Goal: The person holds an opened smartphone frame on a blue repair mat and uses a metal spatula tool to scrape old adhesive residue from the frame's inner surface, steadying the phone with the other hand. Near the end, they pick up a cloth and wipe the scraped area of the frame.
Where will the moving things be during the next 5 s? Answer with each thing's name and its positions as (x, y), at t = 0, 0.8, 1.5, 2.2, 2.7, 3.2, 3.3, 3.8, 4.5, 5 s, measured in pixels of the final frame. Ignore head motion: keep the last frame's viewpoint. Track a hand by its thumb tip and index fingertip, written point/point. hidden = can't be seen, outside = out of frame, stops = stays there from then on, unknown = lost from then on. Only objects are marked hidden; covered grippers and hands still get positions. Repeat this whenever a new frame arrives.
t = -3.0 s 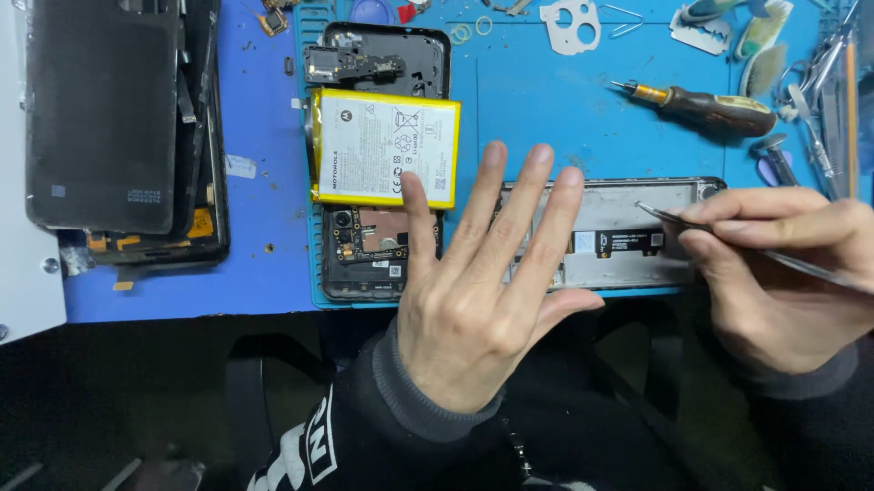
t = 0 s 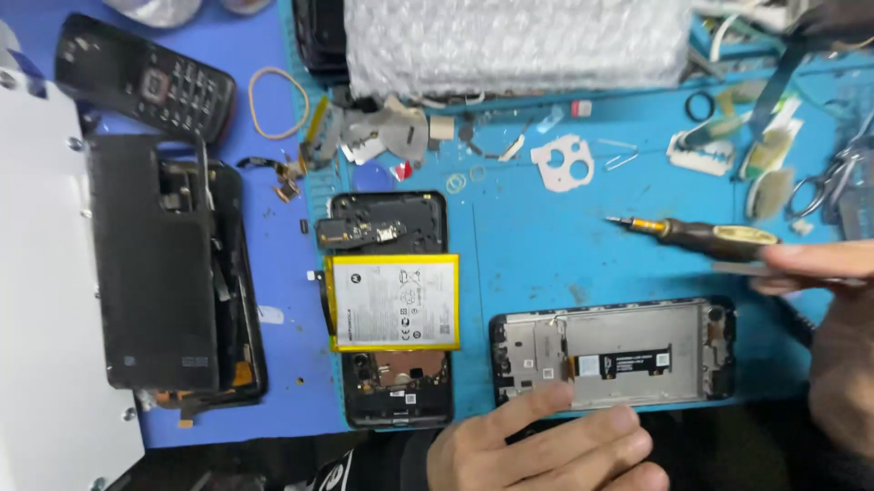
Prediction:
metal spatula tool: (799, 277) (771, 324) (730, 286) (720, 286) (723, 294) (715, 299) (718, 297) (708, 308) (718, 341) (709, 369)
left hand: (619, 467)/(656, 469) (581, 391)/(504, 271) (561, 389)/(515, 278) stops
right hand: (854, 320)/(803, 283) (702, 296)/(750, 298) (668, 275)/(708, 275) (667, 274)/(697, 270) (669, 275)/(711, 272) (654, 292)/(687, 290) (665, 279)/(700, 280) (651, 286)/(690, 286) (660, 309)/(689, 305) (637, 330)/(648, 335)

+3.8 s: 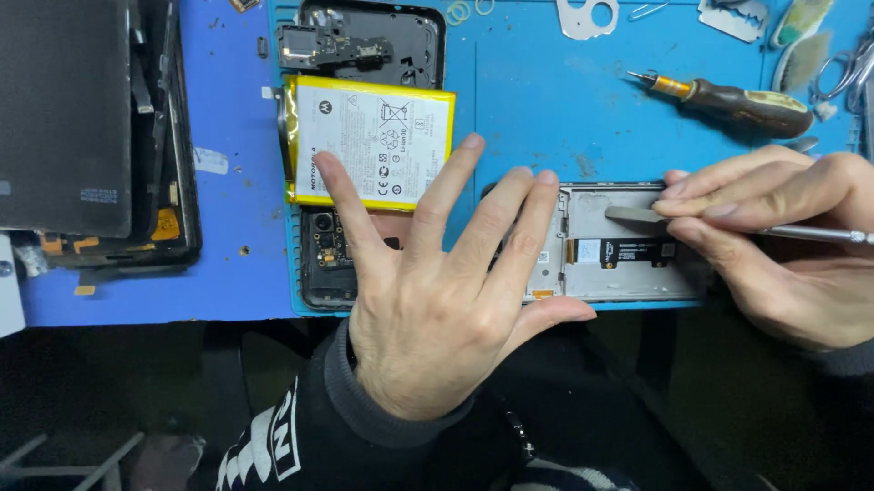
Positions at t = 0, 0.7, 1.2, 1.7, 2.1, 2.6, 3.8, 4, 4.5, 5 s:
metal spatula tool: (754, 228) (764, 265) (752, 297) (753, 296) (746, 300) (745, 302) (764, 296) (762, 295) (757, 299) (758, 301)
right hand: (682, 211)/(736, 201) (691, 237)/(735, 223) (663, 262)/(684, 261) (668, 261)/(693, 253) (669, 273)/(682, 259) (667, 273)/(678, 255) (681, 258)/(708, 248) (674, 267)/(690, 253) stops

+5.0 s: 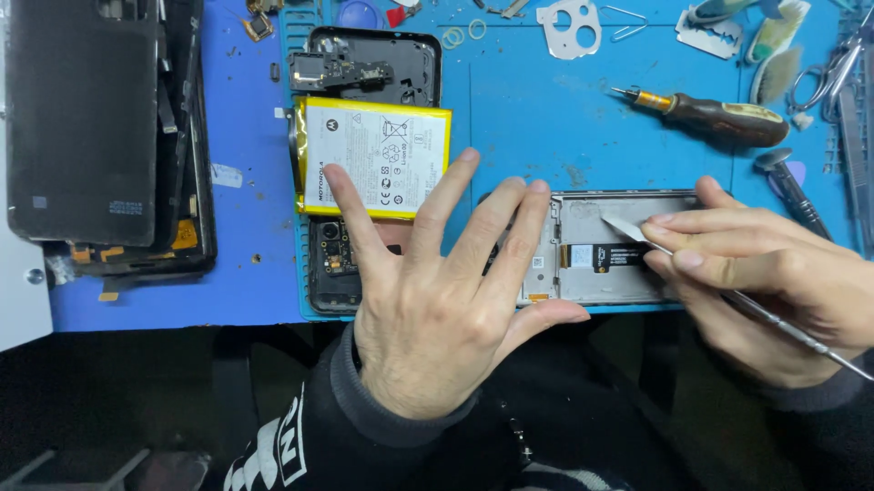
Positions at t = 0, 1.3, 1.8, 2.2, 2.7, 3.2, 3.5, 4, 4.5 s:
metal spatula tool: (737, 297) (743, 291) (741, 293) (722, 294) (721, 297) (720, 299) (725, 303) (725, 306) (716, 304)
right hand: (657, 268)/(674, 256) (668, 267)/(683, 250) (669, 264)/(682, 257) (660, 269)/(664, 258) (652, 271)/(663, 258) (649, 271)/(657, 254) (654, 266)/(668, 256) (650, 270)/(667, 261) (647, 270)/(657, 257)

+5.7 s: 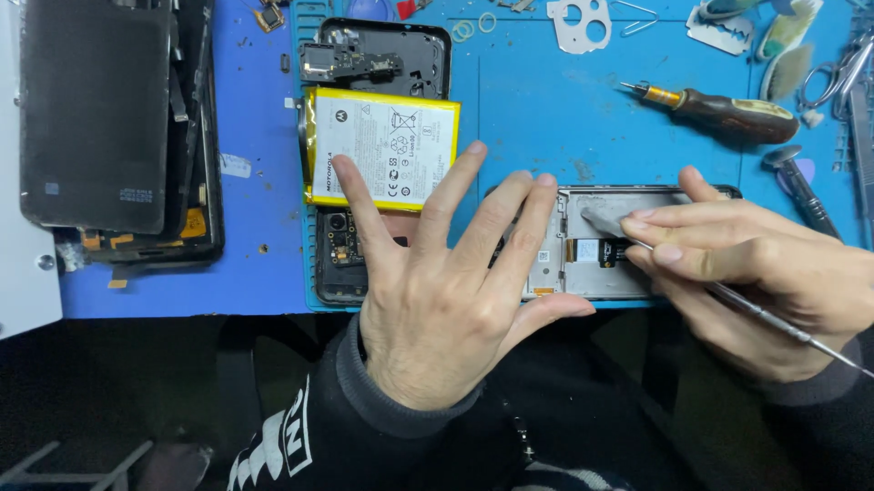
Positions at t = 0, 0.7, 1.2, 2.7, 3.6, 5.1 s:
metal spatula tool: (721, 291) (845, 329) (866, 348) (711, 283) (709, 280) (817, 285)
left hand: (585, 319)/(540, 191) (593, 325)/(554, 187) (604, 324)/(552, 176) (576, 310)/(533, 185) (576, 313)/(533, 189) (580, 318)/(539, 194)
right hand: (662, 265)/(674, 251) (671, 253)/(697, 247) (666, 259)/(700, 257) (653, 262)/(660, 247) (658, 258)/(674, 250) (720, 241)/(768, 239)

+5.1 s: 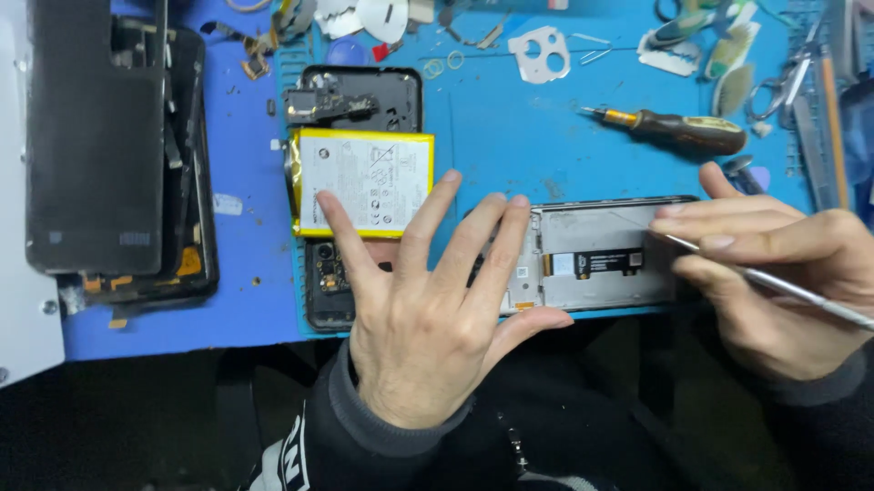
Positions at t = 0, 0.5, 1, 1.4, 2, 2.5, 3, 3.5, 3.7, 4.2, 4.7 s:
metal spatula tool: (758, 276) (835, 201) outside stops
clear plastic spray bottle: outside outside outside outside outside outside outside outside (174, 174) (452, 474) outside
left hand: (564, 326)/(515, 211) (558, 325)/(504, 220) (541, 327)/(525, 259) outside outside outside outside unknown
right hand: (687, 245)/(728, 240) (792, 242)/(807, 231) (789, 252)/(804, 258) (573, 420)/(568, 401) (376, 476)/(433, 478) (541, 336)/(527, 307) outside unknown

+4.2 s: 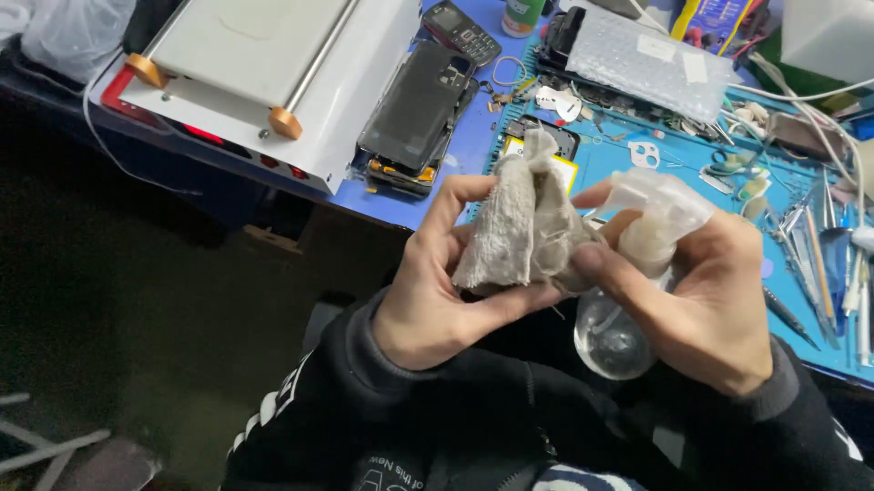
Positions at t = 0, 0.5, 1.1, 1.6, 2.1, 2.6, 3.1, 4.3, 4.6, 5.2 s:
off-white cloth rag: (526, 225) (480, 252) (59, 327) (26, 326) (146, 289) (356, 298) (425, 273) (715, 327) (762, 401) (771, 371)
clear plastic spray bottle: (631, 280) (621, 296) (428, 337) (354, 315) (446, 237) (470, 106) outside hidden hidden hidden
left hand: (545, 297)/(516, 188) (416, 288)/(396, 208) (224, 230)/(221, 212) (153, 249)/(226, 227) (203, 265)/(253, 242) (350, 285)/(378, 281) (426, 265)/(447, 263) (736, 323)/(711, 303) (725, 404)/(737, 362) (696, 374)/(716, 344)
right hand: (587, 257)/(596, 198) (541, 254)/(569, 228) (367, 314)/(363, 275) (277, 284)/(325, 302) (387, 182)/(391, 198) unknown

